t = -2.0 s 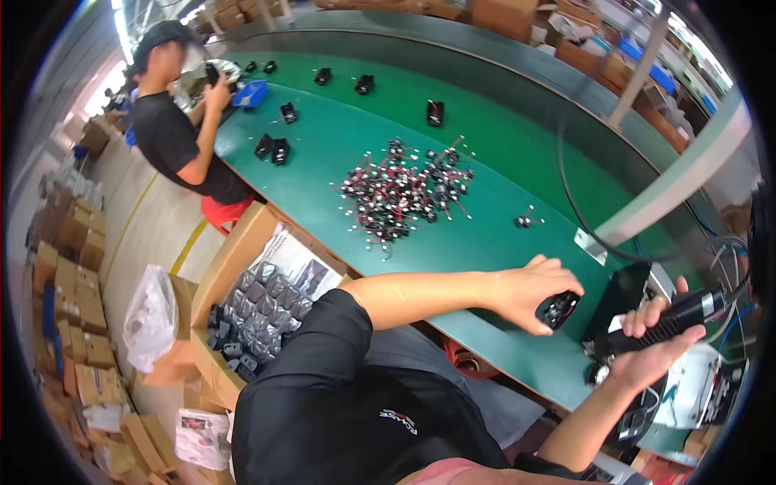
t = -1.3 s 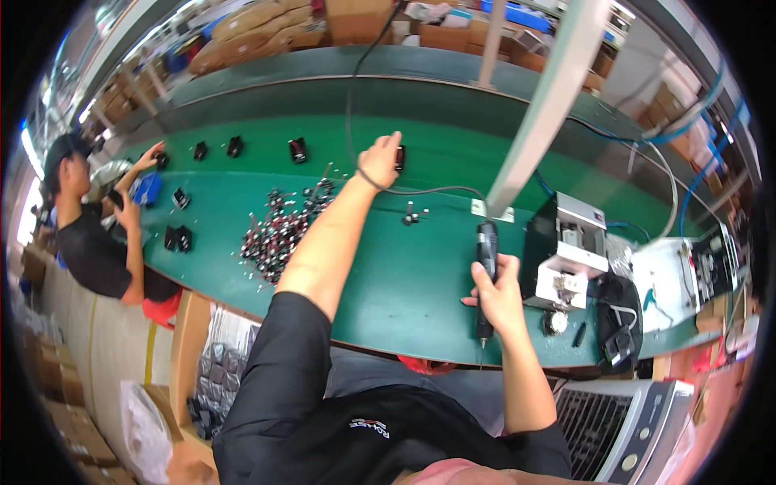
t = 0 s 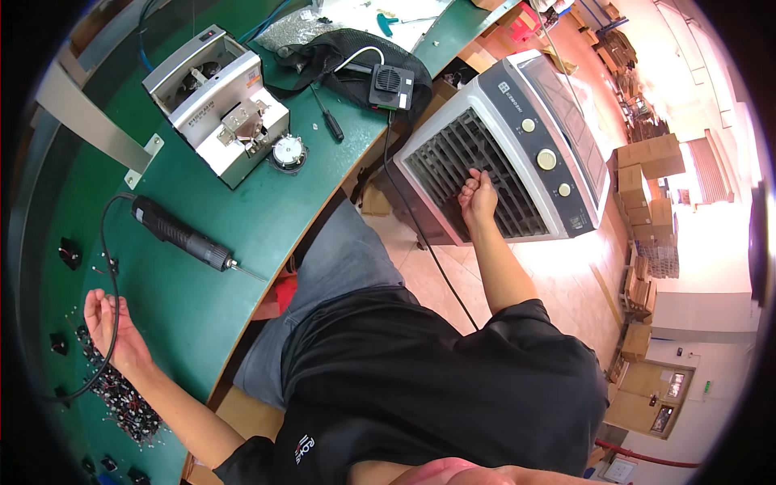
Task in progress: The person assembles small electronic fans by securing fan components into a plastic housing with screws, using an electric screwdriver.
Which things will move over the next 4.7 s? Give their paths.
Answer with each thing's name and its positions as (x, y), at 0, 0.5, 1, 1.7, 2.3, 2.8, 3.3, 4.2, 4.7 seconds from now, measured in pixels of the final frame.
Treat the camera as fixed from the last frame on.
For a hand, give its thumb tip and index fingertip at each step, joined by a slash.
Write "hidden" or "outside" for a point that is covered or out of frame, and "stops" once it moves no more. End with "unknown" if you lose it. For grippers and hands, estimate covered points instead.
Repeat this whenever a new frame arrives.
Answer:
right hand: (485, 171)/(470, 171) (485, 169)/(475, 167) (485, 169)/(477, 166) (463, 187)/(452, 185) (462, 187)/(455, 185) (461, 189)/(453, 186) (462, 188)/(451, 187) (459, 188)/(446, 188) (383, 136)/(376, 148)

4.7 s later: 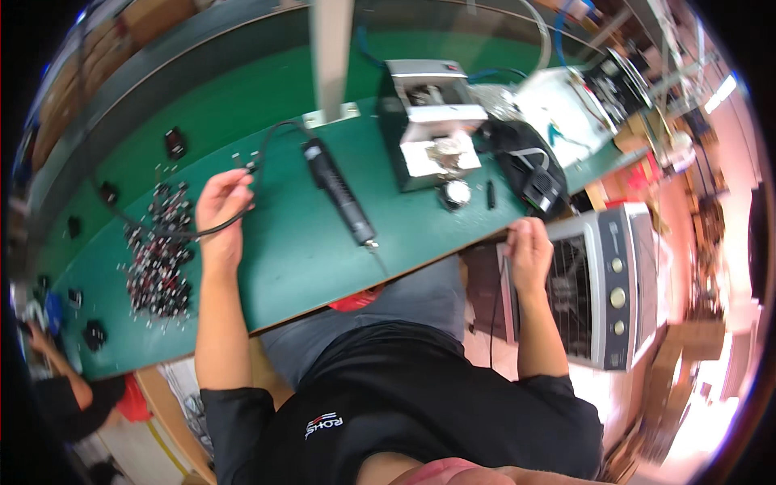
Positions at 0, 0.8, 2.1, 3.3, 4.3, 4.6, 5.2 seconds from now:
black electric screwdriver: (338, 194) (358, 154) (252, 116) (291, 181) (334, 173) stops
black plastic fan housing: hidden hidden hidden (286, 260) (257, 292) (251, 297) (257, 292)
teal-handled hand tool: (555, 133) (555, 133) (555, 133) (555, 133) (543, 133) (540, 133) (436, 259)
small wired fan component: hidden hidden hidden (277, 223) (275, 201) stops
left hand: (241, 188)/(240, 171) (231, 346)/(233, 335) (250, 410)/(238, 404) (286, 221)/(287, 212) (245, 262)/(246, 246) (237, 267)/(239, 250) (243, 267)/(245, 253)
right hand: (522, 222)/(511, 229) (351, 163)/(349, 153) (272, 137)/(266, 117) (290, 224)/(297, 200) (539, 112)/(540, 111) (531, 127)/(537, 127) (359, 227)/(376, 209)

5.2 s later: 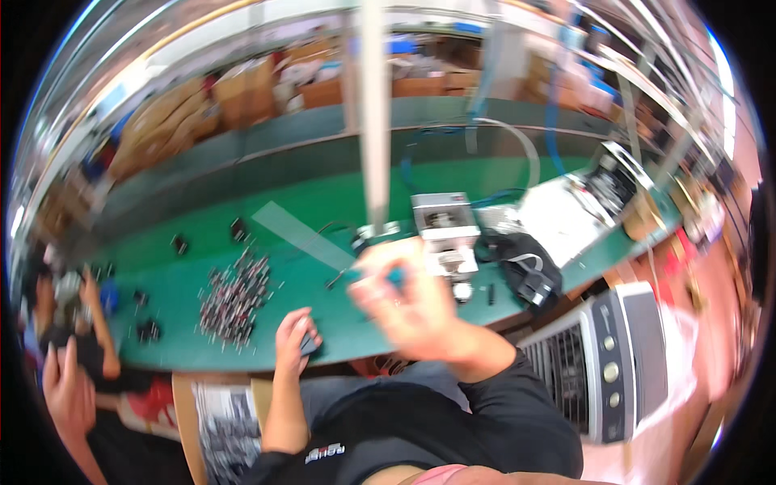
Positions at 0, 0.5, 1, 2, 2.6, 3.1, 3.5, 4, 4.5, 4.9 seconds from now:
black electric screwdriver: (380, 270) (380, 270) (380, 270) (392, 251) (343, 243) (344, 252) (337, 264) (381, 247) (394, 244) (391, 248)
black plastic fan housing: (308, 343) (308, 344) (308, 344) (335, 296) (335, 294) (333, 296) (343, 299) (347, 275) (341, 260) (347, 265)
teal-handled hand tool: (386, 276) (186, 376) hidden hidden hidden hidden hidden hidden hidden hidden
small wired fan component: (332, 283) (332, 283) (340, 280) (356, 273) (334, 265) (340, 263) (348, 264) (357, 265) (360, 263) (357, 272)
left hand: (302, 322)/(306, 314) (316, 320)/(320, 312) (304, 322)/(301, 312) (358, 280)/(361, 274) (337, 271)/(338, 263) (321, 261)/(346, 271) (333, 263)/(355, 273) (365, 283)/(354, 255) (335, 263)/(341, 242) (338, 271)/(351, 246)
right hand: (371, 275)/(380, 271) (203, 364)/(207, 353) (302, 304)/(301, 288) (379, 272)/(384, 250) (345, 265)/(356, 244) (348, 271)/(357, 250) (353, 278)/(356, 255) (362, 264)/(374, 244) (365, 263)/(378, 245) (364, 270)/(372, 244)

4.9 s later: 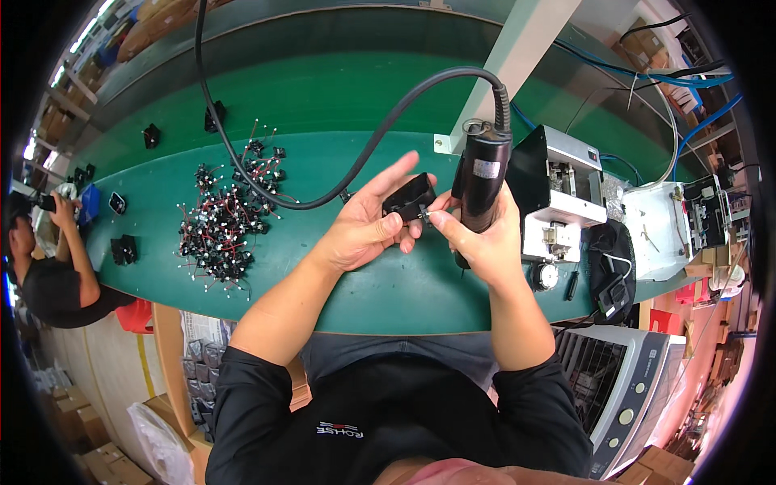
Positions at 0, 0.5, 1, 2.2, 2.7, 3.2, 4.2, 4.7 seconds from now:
black electric screwdriver: (480, 189) (489, 183) (427, 206) (654, 236) (641, 222) (604, 284) (523, 281) (658, 246)
black plastic fan housing: (409, 199) (405, 193) (398, 220) (439, 246) (445, 254) (453, 272) (448, 277) (447, 268)
small wired fan component: (424, 215) (434, 214) hidden (441, 258) (445, 267) (452, 283) (447, 287) (448, 278)
left hand: (396, 211)/(418, 165) (410, 230)/(412, 158) (426, 242)/(422, 183) (448, 281)/(450, 227) (449, 289)/(454, 235) (452, 302)/(458, 250) (449, 306)/(454, 257) (446, 299)/(455, 250)
right hand: (436, 216)/(456, 175) (443, 211)/(464, 178) (422, 230)/(444, 198) (678, 237)/(658, 181) (673, 231)/(634, 167) (660, 324)/(600, 201) (555, 318)/(492, 229) (690, 282)/(648, 184)

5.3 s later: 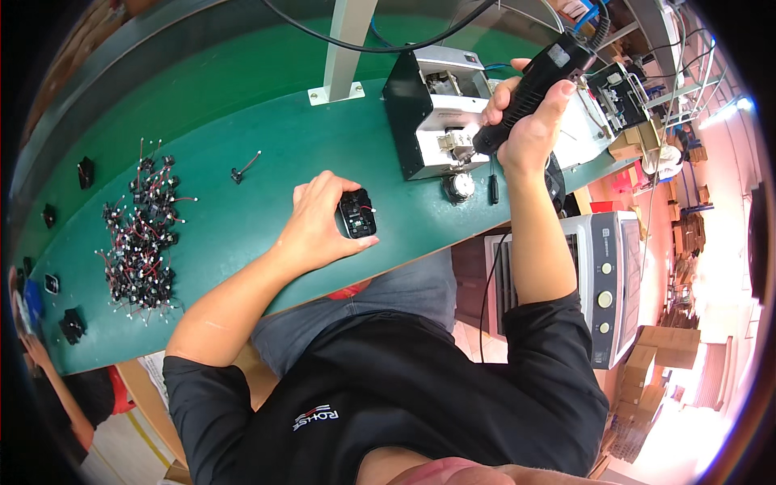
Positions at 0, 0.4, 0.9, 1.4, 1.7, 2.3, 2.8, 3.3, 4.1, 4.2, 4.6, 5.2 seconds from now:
black electric screwdriver: (533, 92) (464, 151) (440, 154) (433, 148) (505, 75) (292, 38) (232, 143) (268, 82) (267, 75) (261, 76) (294, 66) (332, 117)
black plastic fan housing: (356, 213) (352, 214) (350, 217) (350, 214) (309, 168) (208, 83) (175, 100) stops
black plastic fan housing: hidden hidden hidden hidden hidden hidden hidden (221, 436) (246, 175) (251, 151) (265, 140) (284, 151)
small wired fan component: (360, 223) (362, 222) (363, 223) (361, 221) (323, 180) hidden hidden hidden hidden hidden hidden hidden
small wired fan component: (238, 175) (238, 175) (238, 175) (238, 175) (238, 175) (238, 175) (233, 152) (229, 126) (237, 123) (237, 117) (254, 105) (300, 158)
left hand: (367, 241)/(355, 191) (371, 243)/(358, 187) (374, 242)/(360, 191) (374, 240)/(357, 190) (334, 197)/(316, 144) (222, 99)/(203, 68) (193, 397)/(188, 389) (225, 432)/(210, 436) (247, 161)/(251, 144) (266, 141)/(263, 120) (292, 163)/(254, 113) (316, 166)/(264, 112)
right hand: (575, 87)/(512, 66) (540, 173)/(428, 109) (500, 176)/(402, 124) (473, 174)/(380, 131) (600, 93)/(471, 1) (259, 53)/(282, 57) (248, 168)/(238, 131) (244, 113)/(242, 86) (250, 137)/(251, 77) (249, 130)/(257, 67) (279, 109)/(281, 76) (317, 152)/(331, 124)

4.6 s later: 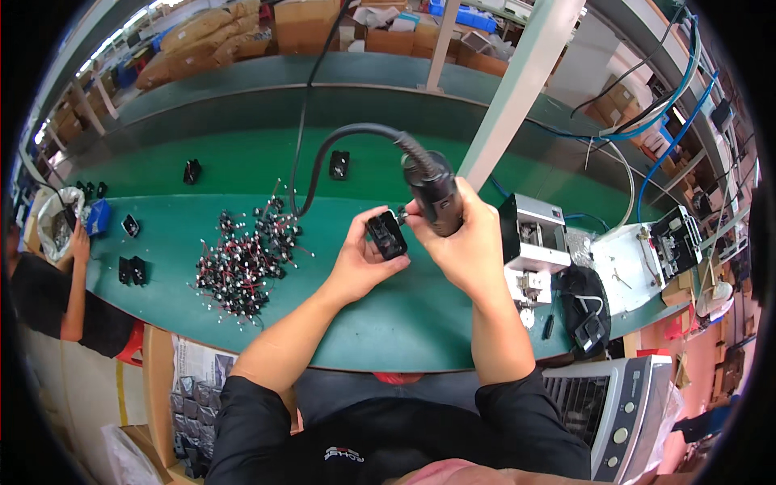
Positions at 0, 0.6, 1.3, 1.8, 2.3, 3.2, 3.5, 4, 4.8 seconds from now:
black electric screwdriver: (434, 194) (446, 239) (425, 244) (423, 241) (467, 239) (596, 252) (592, 259) (508, 292) (501, 295)
black plastic fan housing: (387, 235) (401, 251) (407, 262) (409, 264) (408, 260) (432, 314) (434, 322) stops
small wired fan component: (401, 215) (416, 262) hidden hidden (411, 268) (431, 322) (433, 331) stops
left hand: (402, 261)/(384, 209) (421, 271)/(397, 216) (413, 274)/(408, 236) (415, 282)/(411, 238) (421, 287)/(413, 236) (437, 346)/(439, 296) (434, 346)/(440, 300) (439, 355)/(442, 309) (439, 353)/(440, 310)
right hand: (414, 222)/(423, 198) (427, 262)/(443, 244) (423, 270)/(435, 245) (424, 271)/(435, 245) (449, 267)/(459, 239) (631, 257)/(588, 218) (641, 261)/(587, 223) (558, 325)/(475, 257) (531, 326)/(460, 272)

